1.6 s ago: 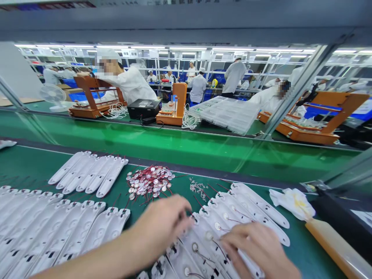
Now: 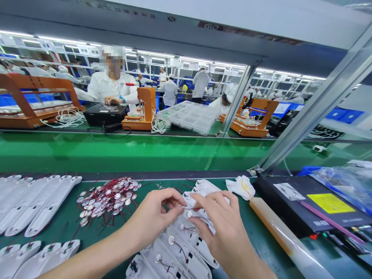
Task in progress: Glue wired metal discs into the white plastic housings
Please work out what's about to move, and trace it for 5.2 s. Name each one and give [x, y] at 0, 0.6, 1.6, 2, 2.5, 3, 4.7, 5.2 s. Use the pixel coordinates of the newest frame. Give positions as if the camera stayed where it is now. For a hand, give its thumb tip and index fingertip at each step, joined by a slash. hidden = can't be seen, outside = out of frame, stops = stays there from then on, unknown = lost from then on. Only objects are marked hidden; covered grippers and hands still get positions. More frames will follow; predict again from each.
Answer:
bunch of four white plastic housings: [202, 195] [202, 195] [208, 205] [214, 208] [213, 208] [186, 152] [218, 155] [218, 155]
bunch of three white plastic housings: [180, 246] [180, 246] [180, 246] [180, 246] [180, 246] [180, 246] [163, 147] [172, 149]
bunch of three white plastic housings: [142, 269] [142, 269] [142, 269] [142, 269] [142, 269] [142, 269] [142, 269] outside
wired metal disc: [188, 212] [212, 188] [209, 188] hidden hidden hidden hidden hidden
left hand: [185, 207]/[185, 207] [169, 199]/[174, 193] [186, 197]/[194, 191] [189, 208]/[204, 200] [192, 210]/[202, 200] [180, 157]/[182, 149] [159, 162]/[160, 155] outside
right hand: [196, 210]/[193, 197] [220, 188]/[220, 192] [220, 187]/[212, 188] [250, 192]/[243, 188] [256, 193]/[248, 190] [254, 199]/[251, 192] unknown

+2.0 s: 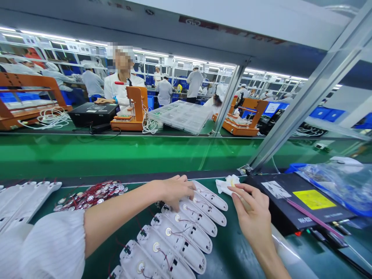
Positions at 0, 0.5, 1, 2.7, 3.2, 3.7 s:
bunch of four white plastic housings: [201, 210] [200, 211] [176, 153] [206, 156] stops
bunch of three white plastic housings: [169, 243] [169, 243] [169, 243] [152, 149] [161, 150] [161, 150]
bunch of three white plastic housings: [129, 270] [129, 270] [129, 270] [129, 270] outside [154, 189]
left hand: [176, 212]/[192, 202] [179, 214]/[190, 202] [170, 158]/[173, 150] [146, 164]/[148, 157] outside [138, 197]/[137, 197]
right hand: [236, 193]/[229, 188] [241, 193]/[234, 190] [239, 200]/[237, 192] unknown

